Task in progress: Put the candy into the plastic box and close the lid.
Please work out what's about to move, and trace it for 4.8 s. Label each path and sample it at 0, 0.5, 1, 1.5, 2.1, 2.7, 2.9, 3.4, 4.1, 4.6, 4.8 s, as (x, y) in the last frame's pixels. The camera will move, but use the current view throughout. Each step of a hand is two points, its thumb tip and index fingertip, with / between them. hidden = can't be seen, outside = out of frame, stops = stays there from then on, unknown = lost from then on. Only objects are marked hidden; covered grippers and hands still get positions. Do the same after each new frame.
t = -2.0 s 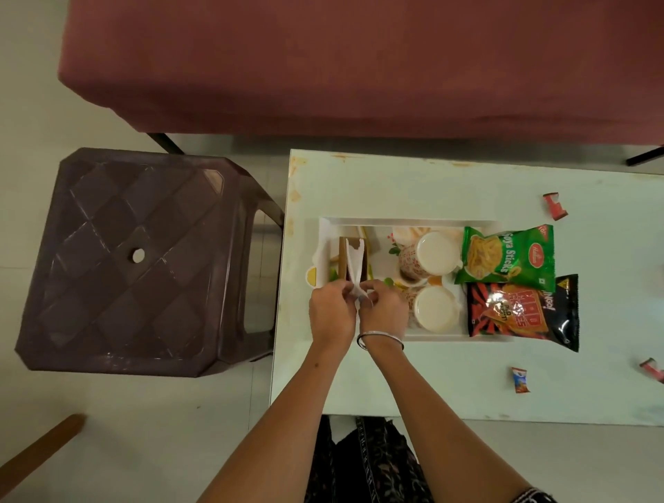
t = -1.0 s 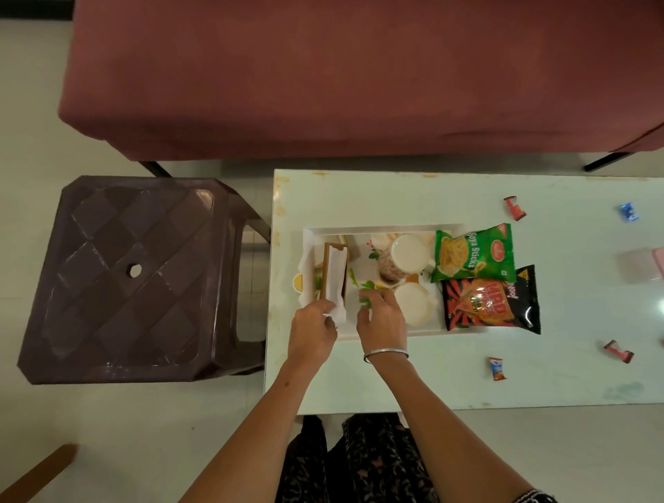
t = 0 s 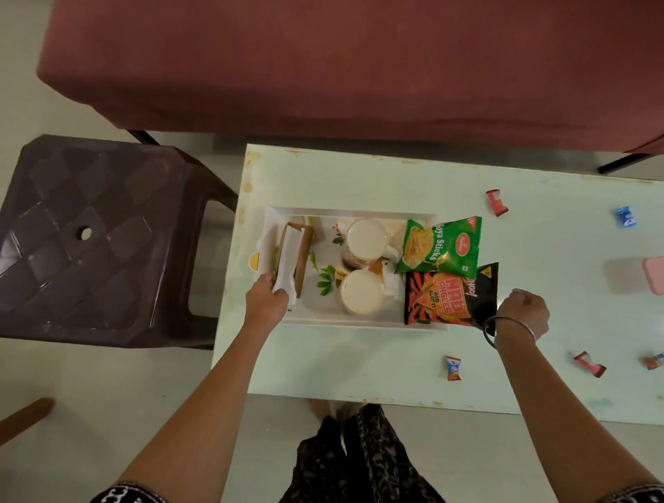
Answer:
brown tissue holder with white tissues: (292, 260) (293, 261) (292, 261) (293, 262) (335, 264) (441, 271) (444, 276) (438, 275) (432, 274) stops
white patterned tray with mugs and snack bags: (350, 269) (352, 270) (352, 272) (352, 273) (393, 278) (487, 280) stops
left hand: (280, 289)/(280, 279) (260, 271)/(246, 256) (255, 258)/(255, 256) (259, 262)/(257, 255) (298, 262)/(297, 257) (391, 272)/(397, 267) (399, 275)/(404, 270) (395, 275)/(400, 269) (393, 270)/(393, 268) (444, 238)/(441, 239) (538, 241)/(518, 231)
right hand: (525, 300)/(516, 294) (506, 287)/(496, 291) (474, 264)/(460, 272) (469, 271)/(460, 275) (532, 282)/(525, 286) (634, 282)/(647, 294) (626, 287)/(628, 294) (610, 293)/(607, 294) (600, 289)/(589, 293) outside/(661, 285) outside

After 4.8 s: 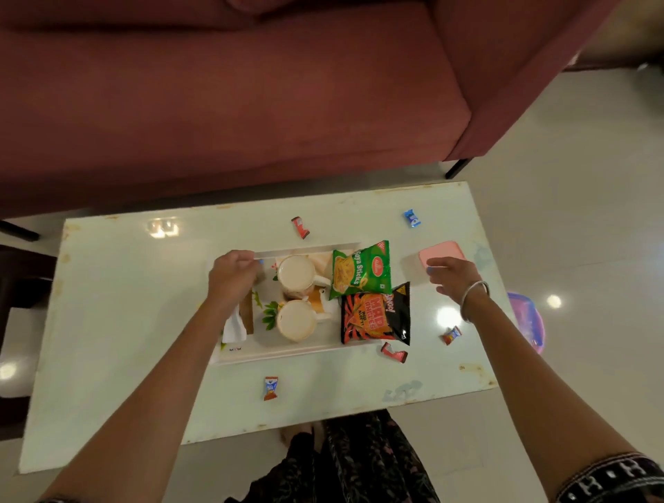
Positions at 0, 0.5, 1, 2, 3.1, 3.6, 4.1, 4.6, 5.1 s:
clear plastic box: (434, 260) (434, 260) (435, 265) (438, 268) (432, 301) (439, 301) (425, 292) stops
pink plastic lid: (442, 256) (442, 256) (442, 258) (464, 262) (465, 276) (476, 278) stops
red wrapped candy: (394, 353) (394, 353) (394, 353) (394, 353) (394, 353) (394, 353) (393, 352) (344, 371) (297, 388)
blue and brown wrapped candy: (450, 335) (450, 335) (450, 335) (450, 335) (450, 335) (450, 335) (450, 335) (431, 351) (408, 365)
left hand: (260, 260)/(255, 254) (409, 263)/(404, 259) (430, 261)/(427, 258) (451, 244)/(448, 257) (430, 288)/(435, 289) (425, 298)/(438, 308) (421, 360)/(419, 356) (399, 397)/(397, 376) (299, 390)/(296, 391)
right hand: (428, 271)/(424, 265) (443, 281)/(453, 257) (428, 280)/(431, 243) (460, 276)/(455, 242) (462, 297)/(461, 271) (462, 295)/(455, 287) (466, 301)/(466, 298) (435, 354)/(431, 346) (406, 365)/(403, 362)

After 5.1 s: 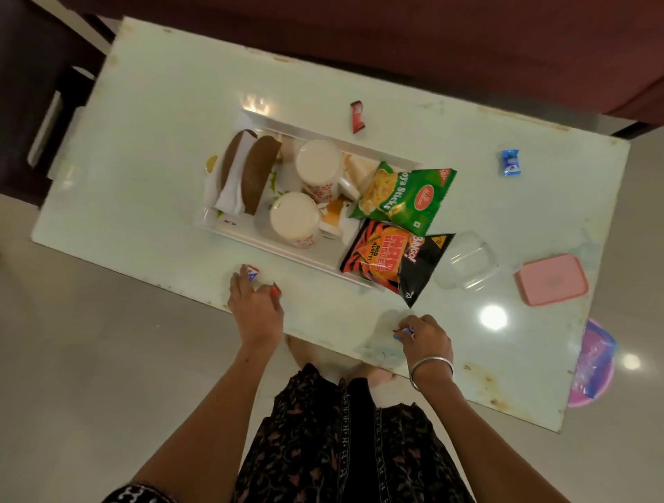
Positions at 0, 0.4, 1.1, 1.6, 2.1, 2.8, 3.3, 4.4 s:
red wrapped candy: (275, 291) (279, 290) (493, 297) (490, 272) (481, 275) stops
blue and brown wrapped candy: (405, 332) (397, 327) (491, 267) hidden hidden hidden hidden hidden
blue wrapped candy: (509, 162) (509, 162) (509, 162) (509, 162) (509, 162) (476, 195) (470, 198) hidden
left hand: (270, 292)/(269, 293) (285, 295)/(285, 297) (485, 297)/(482, 278) (491, 272)/(485, 252) (503, 231)/(502, 222) (392, 108)/(389, 100) (361, 126)/(363, 111) (488, 262)/(486, 248)
right hand: (401, 330)/(400, 325) (395, 325)/(392, 321) (497, 268)/(499, 262) (508, 266)/(518, 252) (504, 205)/(511, 180) (490, 196)/(475, 191) (484, 202)/(472, 197) (527, 278)/(530, 268)

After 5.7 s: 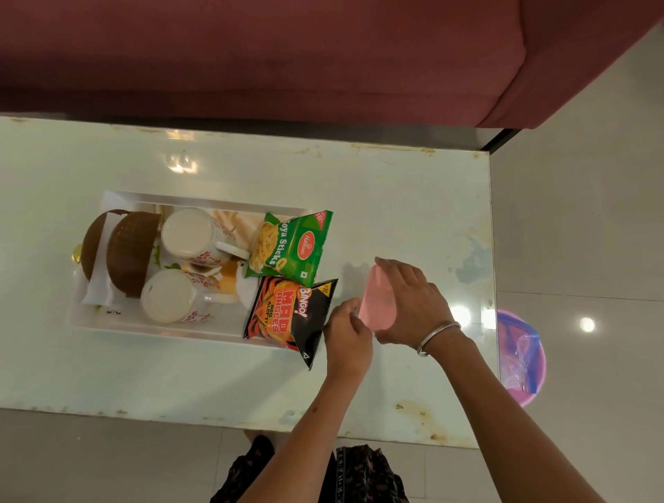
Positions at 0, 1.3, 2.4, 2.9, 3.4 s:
clear plastic box: (365, 310) (377, 322) (374, 317) (359, 311) (351, 304)
pink plastic lid: (379, 300) (381, 317) (379, 310) (362, 302) (355, 299)
left hand: (354, 317)/(361, 298) (373, 334)/(364, 275) (366, 344)/(359, 318) (354, 340)/(341, 308) (347, 340)/(335, 306)
right hand: (371, 333)/(380, 257) (386, 358)/(394, 280) (403, 313)/(406, 296) (373, 340)/(375, 353) (383, 311)/(383, 309)

